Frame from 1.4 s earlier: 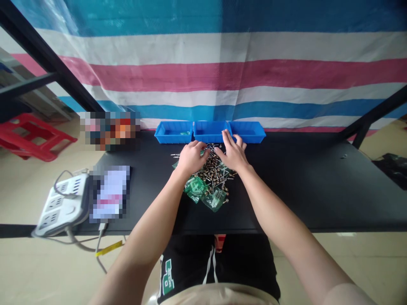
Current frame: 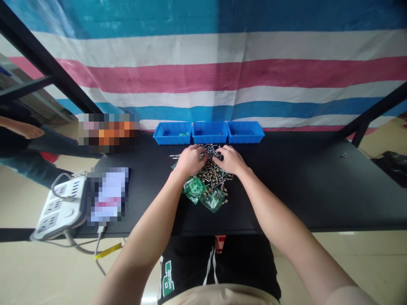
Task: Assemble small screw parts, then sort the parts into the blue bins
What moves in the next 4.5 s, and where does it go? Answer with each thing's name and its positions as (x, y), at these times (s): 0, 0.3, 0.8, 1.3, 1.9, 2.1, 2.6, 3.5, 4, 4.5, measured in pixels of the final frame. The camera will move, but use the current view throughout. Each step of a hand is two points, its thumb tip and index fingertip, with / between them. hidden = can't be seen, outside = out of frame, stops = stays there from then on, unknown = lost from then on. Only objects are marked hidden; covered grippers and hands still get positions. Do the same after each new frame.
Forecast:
small metal screw: hidden hidden hidden hidden hidden (216, 152) (214, 151) (212, 148) stops
right hand: (214, 158)/(215, 153) (214, 157)/(216, 154) (214, 156)/(216, 154) (215, 155)/(216, 157) (216, 154)/(218, 157) (216, 152)/(217, 156) (216, 151)/(215, 153) (214, 147)/(212, 150) (212, 153)/(206, 148) (212, 154)/(206, 148)

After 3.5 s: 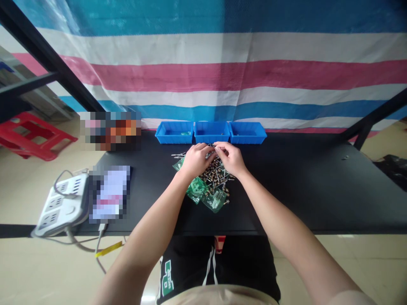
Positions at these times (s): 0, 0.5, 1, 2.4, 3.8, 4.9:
left hand: (216, 153)/(215, 152) (211, 153)/(211, 151) (211, 151)/(210, 150) (208, 155)/(207, 155) (210, 158)/(210, 155) (216, 156)/(216, 145)
right hand: (216, 147)/(214, 150) (214, 153)/(209, 148) (214, 154)/(209, 147) (217, 156)/(218, 149) (219, 153)/(219, 157) (217, 150)/(217, 150)

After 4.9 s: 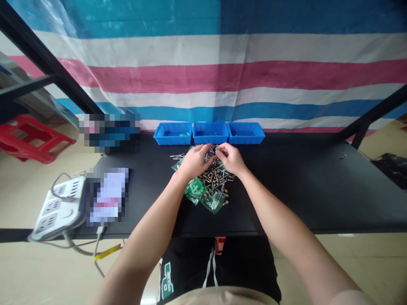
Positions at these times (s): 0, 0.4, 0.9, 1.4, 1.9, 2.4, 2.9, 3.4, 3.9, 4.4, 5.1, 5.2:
long silver screw: (214, 150) (213, 151) (213, 152) (210, 147) (207, 147) (232, 131) (233, 132) stops
left hand: (215, 157)/(214, 146) (215, 156)/(217, 148) (212, 154)/(211, 155) (209, 152)/(209, 140) (208, 152)/(206, 138) (211, 151)/(205, 135) (210, 150)/(206, 137) (204, 155)/(204, 151) (206, 157)/(204, 155) (206, 157)/(205, 155) (211, 162)/(211, 158) (211, 162)/(211, 158)
right hand: (215, 151)/(215, 151) (213, 154)/(215, 150) (215, 153)/(216, 151) (212, 158)/(208, 148) (211, 165)/(203, 151) (226, 147)/(228, 131) (230, 144)/(240, 125) (214, 158)/(214, 150) (214, 159)/(213, 157) (214, 158)/(215, 159) stops

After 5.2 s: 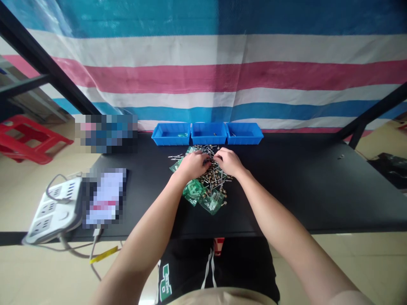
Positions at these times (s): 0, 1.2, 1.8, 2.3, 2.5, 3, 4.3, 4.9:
long silver screw: hidden (213, 153) (210, 150) (210, 152) (214, 143) (245, 133) (240, 133) (240, 133)
left hand: (210, 163)/(209, 158) (211, 153)/(213, 154) (210, 153)/(210, 147) (207, 150)/(205, 139) (205, 148)/(201, 134) (206, 148)/(203, 138) (207, 161)/(208, 158) (207, 161)/(207, 159)
right hand: (215, 158)/(214, 161) (210, 158)/(210, 161) (213, 154)/(208, 152) (211, 155)/(209, 157) (218, 147)/(219, 151) (244, 136)/(244, 140) (213, 160)/(213, 160) (213, 158)/(213, 162)

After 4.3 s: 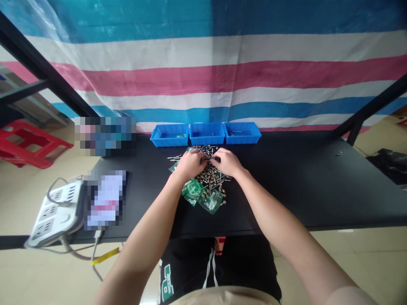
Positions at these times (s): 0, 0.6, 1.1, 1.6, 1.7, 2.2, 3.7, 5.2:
left hand: (206, 161)/(207, 158) (206, 161)/(206, 159) (208, 156)/(209, 156) (208, 154)/(209, 153) (207, 152)/(207, 149) (209, 150)/(208, 150) (208, 161)/(208, 157) (207, 161)/(212, 162)

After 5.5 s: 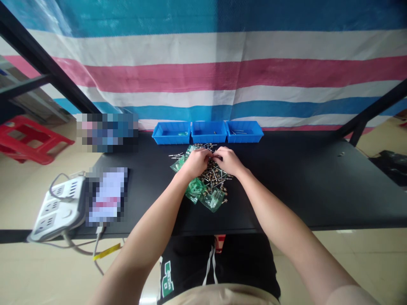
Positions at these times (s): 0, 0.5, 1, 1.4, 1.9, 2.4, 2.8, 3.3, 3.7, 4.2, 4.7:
small metal screw: (212, 155) (210, 154) (211, 152) (211, 153) (209, 150) (217, 133) hidden hidden hidden hidden hidden
left hand: (205, 158)/(213, 158) (206, 153)/(211, 153) (208, 153)/(210, 150) (209, 156)/(211, 152) (209, 154)/(208, 149) (204, 149)/(203, 142) (204, 150)/(204, 145) (206, 153)/(206, 150) (207, 154)/(206, 152) (208, 154)/(209, 148) (211, 156)/(219, 154)
right hand: (214, 158)/(211, 159) (212, 159)/(210, 159) (215, 156)/(211, 155) (214, 157)/(212, 158) (212, 160)/(207, 150) (216, 153)/(217, 132) (214, 150)/(220, 133) (214, 156)/(216, 152) (215, 156)/(216, 159) (214, 152)/(215, 150) (210, 155)/(216, 146)

